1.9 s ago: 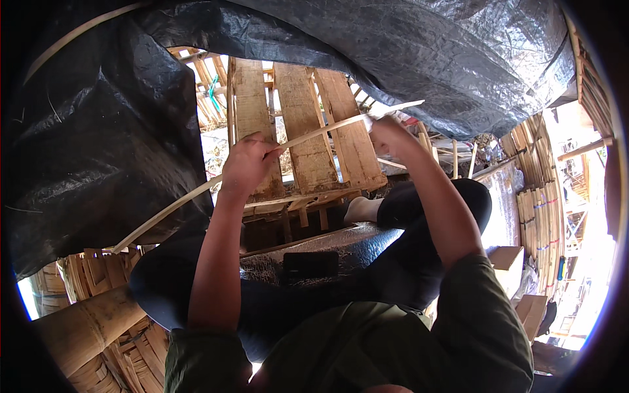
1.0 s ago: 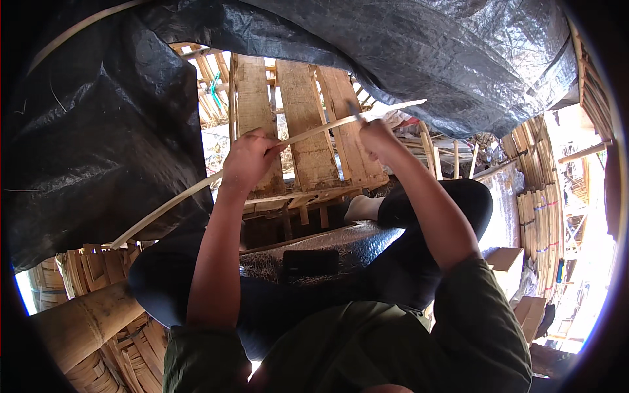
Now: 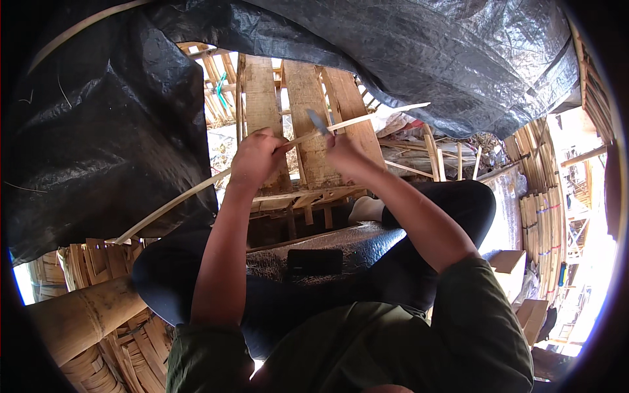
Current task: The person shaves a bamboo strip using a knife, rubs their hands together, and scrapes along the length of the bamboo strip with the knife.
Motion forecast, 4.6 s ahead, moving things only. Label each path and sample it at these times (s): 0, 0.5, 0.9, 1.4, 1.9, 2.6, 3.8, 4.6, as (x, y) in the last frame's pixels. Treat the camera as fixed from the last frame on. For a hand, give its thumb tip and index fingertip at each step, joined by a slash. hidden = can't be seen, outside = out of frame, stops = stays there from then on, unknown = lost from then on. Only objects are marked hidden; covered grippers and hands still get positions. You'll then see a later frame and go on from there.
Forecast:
long thin bamboo strip: (286, 145) (283, 147) (290, 149) (302, 152) (304, 140) (300, 142) (266, 144) (283, 150)
knife with pink handle: (326, 134) (318, 137) (347, 124) (376, 116) (375, 119) (346, 128) (370, 120) (393, 110)
left hand: (290, 148)/(284, 143) (288, 149)/(283, 145) (296, 151)/(290, 146) (279, 164)/(269, 161) (286, 153)/(282, 147) (288, 151)/(283, 147) (247, 155)/(239, 151) (288, 155)/(281, 151)
right hand: (331, 131)/(335, 142) (319, 136)/(325, 145) (347, 134)/(353, 126) (374, 123)/(381, 116) (379, 123)/(378, 121) (353, 132)/(352, 131) (377, 124)/(378, 120) (392, 112)/(393, 118)

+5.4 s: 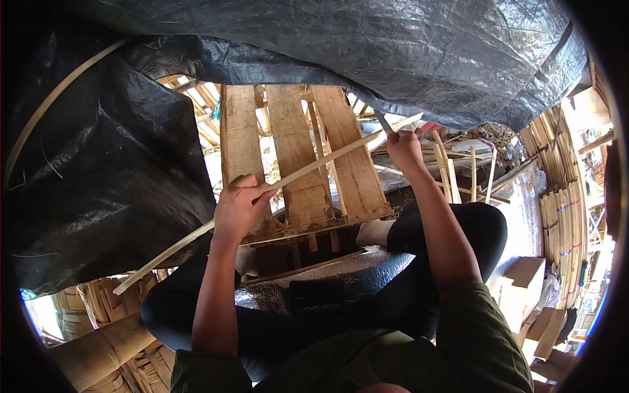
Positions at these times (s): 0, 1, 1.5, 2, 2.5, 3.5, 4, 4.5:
knife with pink handle: (390, 133) (374, 140) (402, 136) (399, 134) (379, 138) (386, 140) (380, 140) (391, 139)
right hand: (388, 132)/(391, 137) (381, 136)/(387, 147) (398, 133)/(397, 148) (394, 134)/(391, 151) (387, 135)/(386, 154) (389, 134)/(387, 147) (384, 138)/(385, 153) (387, 138)/(391, 152)

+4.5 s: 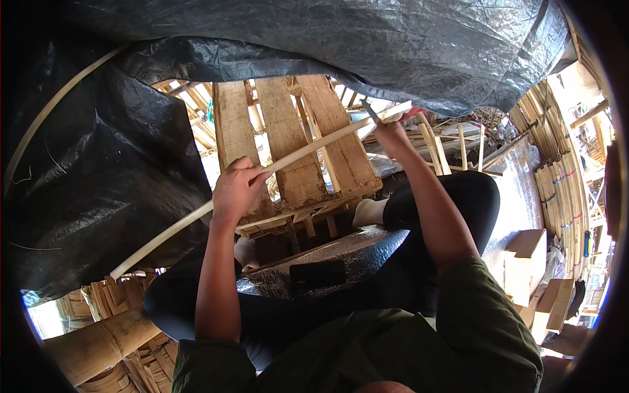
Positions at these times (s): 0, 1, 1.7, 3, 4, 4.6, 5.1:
knife with pink handle: (377, 121) (381, 114) (368, 120) (385, 110) (392, 108) (386, 107) (380, 115)
right hand: (373, 120)/(379, 134) (382, 111)/(383, 125) (371, 118)/(375, 139) (373, 112)/(377, 129) (389, 107)/(390, 125) (386, 105)/(385, 120) (381, 112)/(385, 123)

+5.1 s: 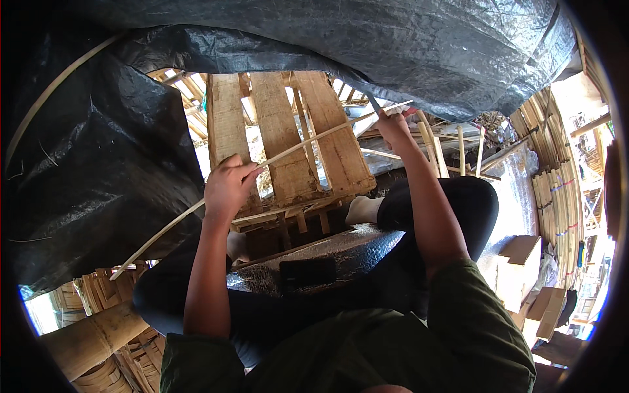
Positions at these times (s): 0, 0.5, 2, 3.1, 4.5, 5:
knife with pink handle: (379, 112) (353, 119) (374, 106) (376, 114) (374, 115) (380, 115)
right hand: (380, 109)/(384, 121) (356, 117)/(360, 137) (368, 107)/(374, 122) (374, 109)/(378, 122) stops

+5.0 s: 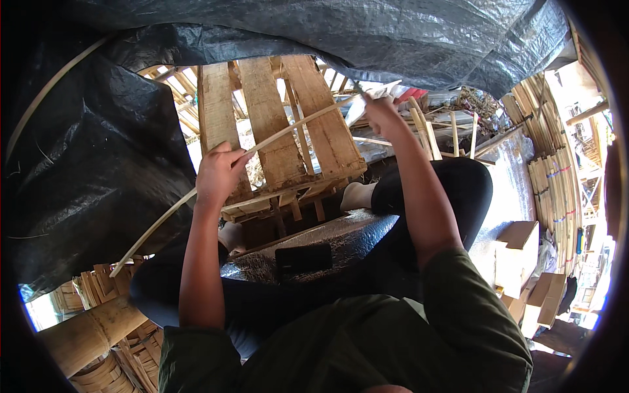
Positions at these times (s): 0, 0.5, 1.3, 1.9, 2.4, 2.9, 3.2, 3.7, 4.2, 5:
long thin bamboo strip: (251, 151) (251, 152) (254, 153) (254, 152) (254, 153) (253, 153) (253, 154) (253, 154) (253, 155) (265, 152)
knife with pink handle: (368, 99) (370, 93) (340, 106) (333, 114) (329, 114) (340, 107) (310, 120) (295, 127) (290, 131) (342, 104)
right hand: (364, 92)/(367, 110) (367, 92)/(370, 110) (338, 98)/(352, 120) (341, 105)/(350, 126) (336, 114)/(340, 126) (336, 105)/(345, 123) (318, 118)/(328, 136) (297, 123)/(310, 139) (293, 125)/(301, 144) (338, 111)/(343, 108)

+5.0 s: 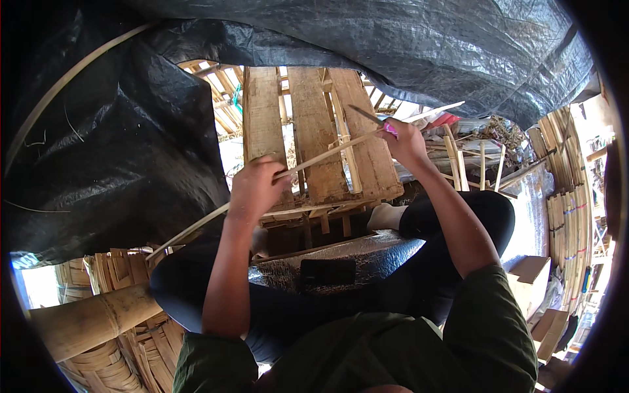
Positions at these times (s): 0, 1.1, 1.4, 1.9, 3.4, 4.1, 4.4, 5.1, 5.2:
long thin bamboo strip: (307, 164) (305, 158) (303, 158) (295, 158) (289, 160) (286, 164) (285, 171) (293, 160) (294, 161)
knife with pink handle: (384, 126) (337, 154) (383, 131) (375, 137) (351, 148) (301, 164) (323, 157) (351, 136) (325, 148)
left hand: (291, 176)/(284, 171) (295, 166)/(292, 161) (295, 166)/(292, 159) (277, 172)/(272, 164) (286, 168)/(276, 166) (276, 175)/(269, 165) (248, 199)/(241, 189) (269, 177)/(268, 169) (272, 177)/(270, 168)
right hand: (380, 133)/(385, 130) (355, 155)/(361, 164) (374, 137)/(381, 148) (370, 139)/(376, 158) (343, 153)/(338, 170) (302, 168)/(305, 186) (325, 160)/(329, 175) (351, 144)/(350, 161) (331, 155)/(333, 170)

